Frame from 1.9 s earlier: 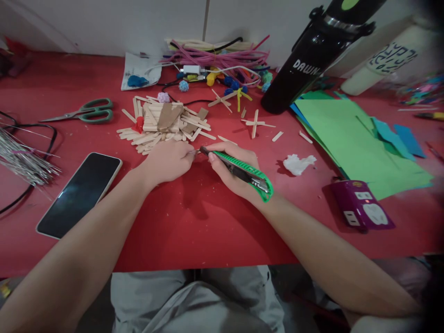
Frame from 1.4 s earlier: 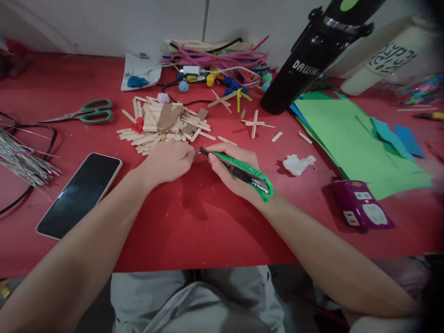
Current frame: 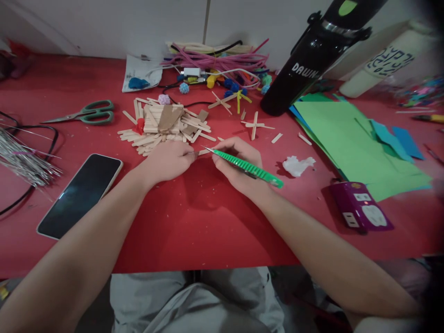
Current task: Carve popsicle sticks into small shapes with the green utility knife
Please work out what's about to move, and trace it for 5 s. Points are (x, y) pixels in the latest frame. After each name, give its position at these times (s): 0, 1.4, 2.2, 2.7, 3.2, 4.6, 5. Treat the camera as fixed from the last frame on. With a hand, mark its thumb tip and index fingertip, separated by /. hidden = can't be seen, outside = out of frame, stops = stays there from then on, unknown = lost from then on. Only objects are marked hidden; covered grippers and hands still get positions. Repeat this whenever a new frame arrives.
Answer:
right hand: (213, 156)/(215, 153) (214, 150)/(207, 144) (212, 153)/(206, 150) (212, 154)/(207, 151) (212, 154)/(205, 153) stops

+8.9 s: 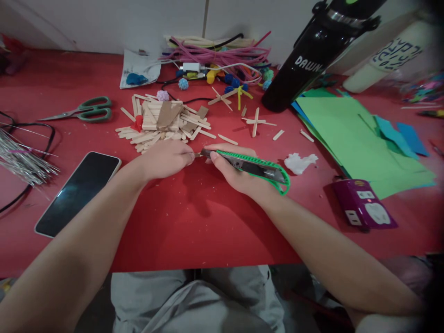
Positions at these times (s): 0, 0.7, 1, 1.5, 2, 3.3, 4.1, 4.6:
right hand: (211, 154)/(205, 152) (212, 152)/(205, 149) (211, 154)/(206, 153) (212, 152)/(205, 148) (211, 152)/(204, 149) (209, 153)/(203, 152) (209, 156)/(203, 153) (209, 156)/(216, 164)

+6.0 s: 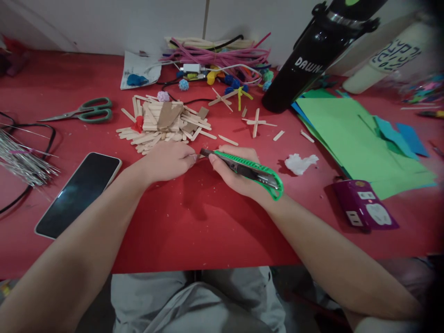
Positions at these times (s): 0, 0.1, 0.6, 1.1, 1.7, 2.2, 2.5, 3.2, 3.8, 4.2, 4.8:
green utility knife: (245, 170) (245, 170) (243, 171) (240, 170) (243, 171) (241, 171) (251, 163) (250, 165) (249, 169) (248, 170) (246, 172)
right hand: (210, 157)/(223, 172) (210, 157)/(221, 171) (208, 158)/(220, 172) (206, 158)/(227, 171) (209, 160)/(225, 172) (207, 160)/(218, 173) (216, 149)/(224, 169) (213, 155)/(224, 172) (213, 159)/(227, 170) (211, 160)/(230, 170) (209, 159)/(225, 171)

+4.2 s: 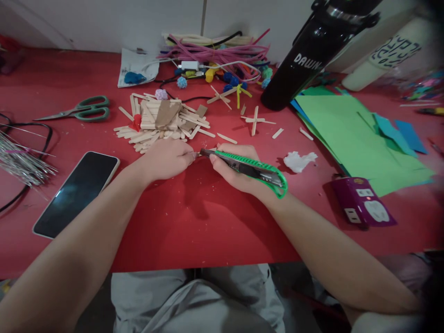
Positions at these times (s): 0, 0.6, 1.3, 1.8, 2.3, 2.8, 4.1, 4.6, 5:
green utility knife: (247, 168) (244, 170) (241, 173) (251, 162) (258, 156) (254, 159) (263, 147) (256, 159) (250, 162)
wooden popsicle stick: (199, 154) (199, 154) (198, 154) (203, 152) (207, 151) (208, 150) (209, 147) (204, 149) (202, 150)
left hand: (192, 155)/(183, 166) (190, 159)/(182, 168) (190, 159)/(183, 167) (194, 155)/(184, 166) (195, 149)/(187, 164) stops
right hand: (209, 158)/(228, 169) (207, 157)/(223, 169) (207, 160)/(220, 172) (215, 148)/(228, 167) (221, 139)/(228, 161) (220, 141)/(224, 160) (230, 126)/(221, 138) (219, 143)/(220, 154) (214, 149)/(216, 160)

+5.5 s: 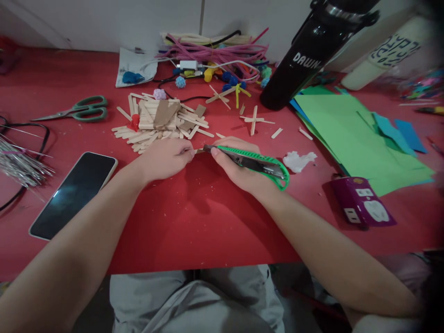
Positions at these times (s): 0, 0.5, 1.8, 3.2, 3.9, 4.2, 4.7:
green utility knife: (249, 162) (249, 162) (242, 172) (245, 170) (247, 165) stops
right hand: (214, 148)/(215, 160) (212, 149)/(215, 161) (208, 158)/(219, 170) (210, 154)/(204, 151) (210, 149)/(214, 164) (208, 151)/(209, 160) (209, 150)/(210, 160)

